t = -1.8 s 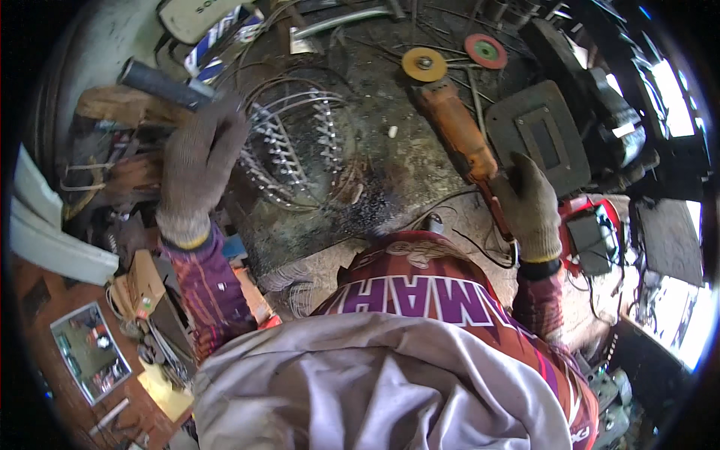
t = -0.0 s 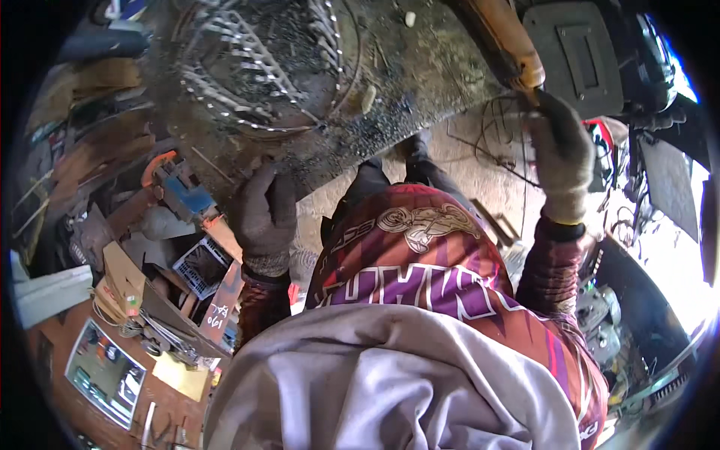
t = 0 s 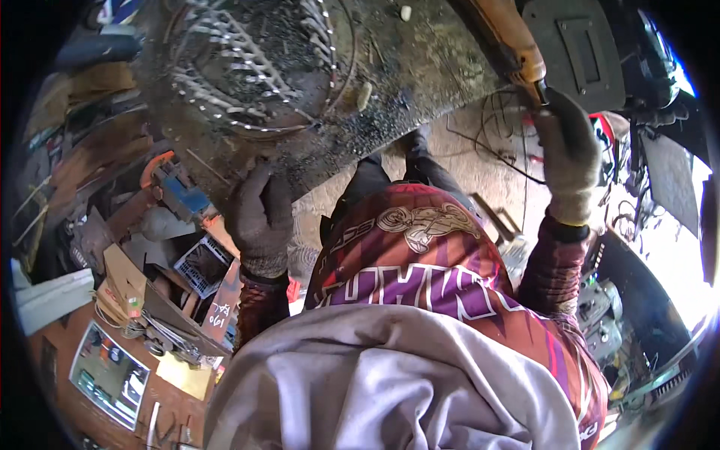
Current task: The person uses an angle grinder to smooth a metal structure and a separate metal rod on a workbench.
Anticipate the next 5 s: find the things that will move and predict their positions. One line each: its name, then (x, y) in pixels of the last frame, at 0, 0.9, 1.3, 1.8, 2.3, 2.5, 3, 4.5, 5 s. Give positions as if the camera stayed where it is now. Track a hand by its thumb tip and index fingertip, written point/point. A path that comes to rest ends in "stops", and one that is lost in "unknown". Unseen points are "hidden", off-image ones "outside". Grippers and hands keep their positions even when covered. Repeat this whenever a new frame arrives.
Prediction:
thin curved metal rod: hidden hidden hidden hidden hidden hidden hidden (255, 21) (232, 38)
left hand: (276, 181)/(266, 168) (303, 180)/(287, 172) (465, 116)/(471, 96) (470, 130)/(477, 104) (436, 123)/(438, 101) (445, 119)/(443, 94) (493, 86)/(491, 41) (262, 137)/(257, 96) (244, 125)/(219, 95)
right hand: (541, 115)/(545, 94) (519, 130)/(522, 103) (547, 100)/(540, 85) outside outside outside outside (531, 88)/(544, 51) (516, 105)/(525, 61)

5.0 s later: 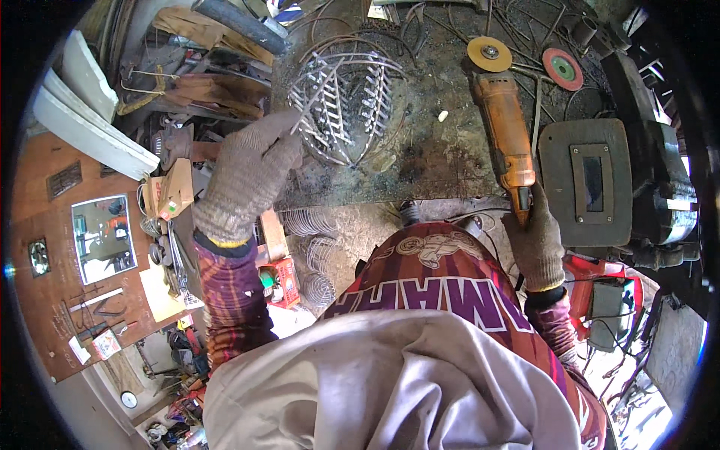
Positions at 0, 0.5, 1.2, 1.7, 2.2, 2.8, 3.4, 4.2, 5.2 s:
thin curved metal rod: (316, 96) (313, 83) (344, 60) (335, 66) (289, 106) (253, 138) (266, 112) (281, 103) hidden
thin curved metal rod: (408, 101) (408, 101) (408, 101) (393, 73) (393, 68) (398, 29) (433, 66) (424, 73) (424, 73)
left hand: (300, 141)/(300, 120) (289, 107)/(293, 95) (325, 127)/(325, 101) (325, 132)/(326, 104) (274, 185)/(278, 157) (258, 198)/(256, 177) (273, 147)/(267, 133) (291, 137)/(280, 123) (292, 155)/(282, 146)
right hand: (511, 216)/(535, 180) (452, 169)/(464, 132) (459, 138)/(459, 111) (399, 87)/(404, 78) (402, 88)/(406, 81) (431, 81)/(440, 80) (450, 116)/(451, 121) (528, 222)/(559, 207) (537, 99)/(541, 97)

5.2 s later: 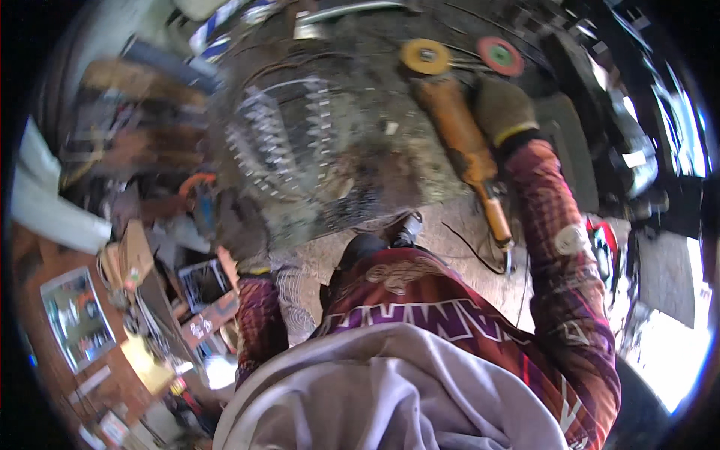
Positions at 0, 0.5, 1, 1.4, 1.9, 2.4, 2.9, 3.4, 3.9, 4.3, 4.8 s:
T-shaped metal chipping hammer: (472, 72) (477, 61) outside (285, 75) (287, 77) (299, 32) (317, 24) (418, 108) (415, 147) (423, 168) (423, 168)
left hand: (245, 198)/(232, 190) (250, 196)/(233, 189) (254, 197)/(237, 187) (264, 198)/(245, 186) (265, 200)/(247, 185) (261, 200)/(246, 185) (263, 201)/(247, 184) (266, 204)/(249, 188) (265, 202)/(250, 188) (259, 216)/(244, 202) (397, 238)/(400, 220)
right hand: (481, 91)/(485, 89) (496, 77)/(508, 65) (475, 27)/(474, 24) (356, 97)/(358, 94) (349, 69)/(353, 57) (352, 49)/(351, 36) (359, 56)/(363, 43) (441, 149)/(450, 125) (449, 193)/(446, 160) (497, 226)/(512, 211) (485, 227)/(483, 220)

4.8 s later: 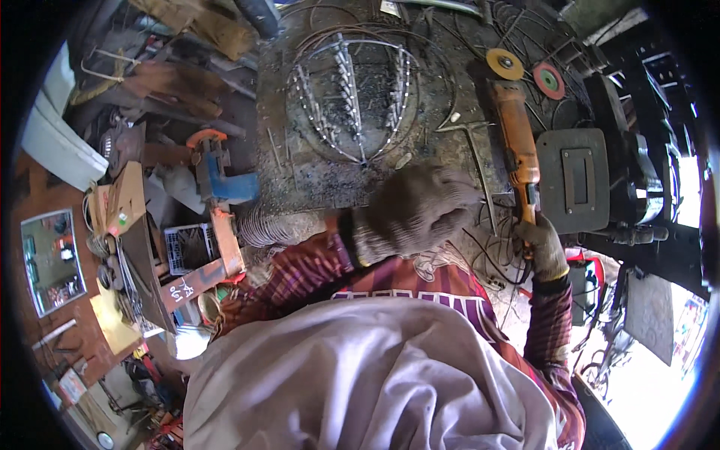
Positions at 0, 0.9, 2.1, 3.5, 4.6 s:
orange angle grinder: (518, 137) (298, 90) (296, 63) (315, 67) (318, 67)
left hand: (463, 213)/(472, 196) (472, 163)/(478, 143) (465, 134)/(465, 123) (463, 134)/(457, 123) (457, 129)/(454, 120)
right hand: (518, 226)/(514, 221) (460, 250)/(465, 221) (472, 239)/(478, 199) (470, 230)/(476, 199) (469, 228)/(473, 195)

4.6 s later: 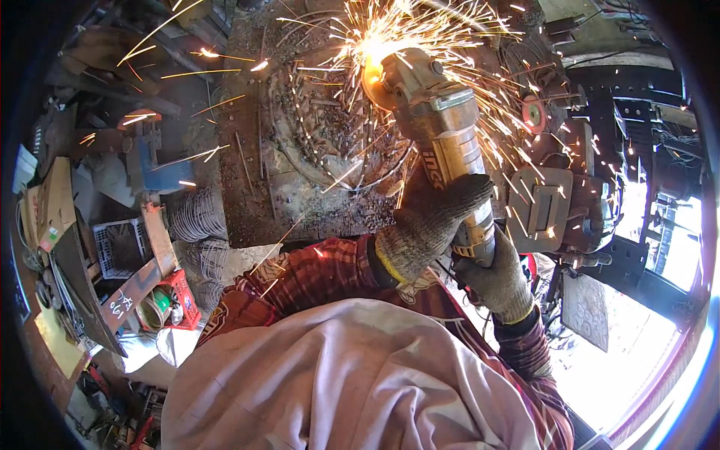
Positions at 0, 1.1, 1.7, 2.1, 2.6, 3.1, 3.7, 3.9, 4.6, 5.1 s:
orange angle grinder: (452, 148) (458, 160) (455, 155) (459, 150) (472, 135) (463, 119) (458, 110) stops
left hand: (480, 184)/(471, 166) (486, 203)/(478, 180) (485, 195)/(475, 175) (494, 192)/(481, 169) (500, 178)/(493, 161) (490, 162)/(485, 140) (489, 140)/(477, 122) (483, 141)/(472, 120) stops
right hand: (461, 266)/(463, 231) (459, 267)/(464, 237) (461, 268)/(465, 235) (466, 266)/(469, 234) (484, 249)/(487, 218) (478, 234)/(490, 194) (473, 208)/(488, 167) (471, 204)/(486, 165) (467, 206)/(485, 168) (462, 213)/(476, 174)

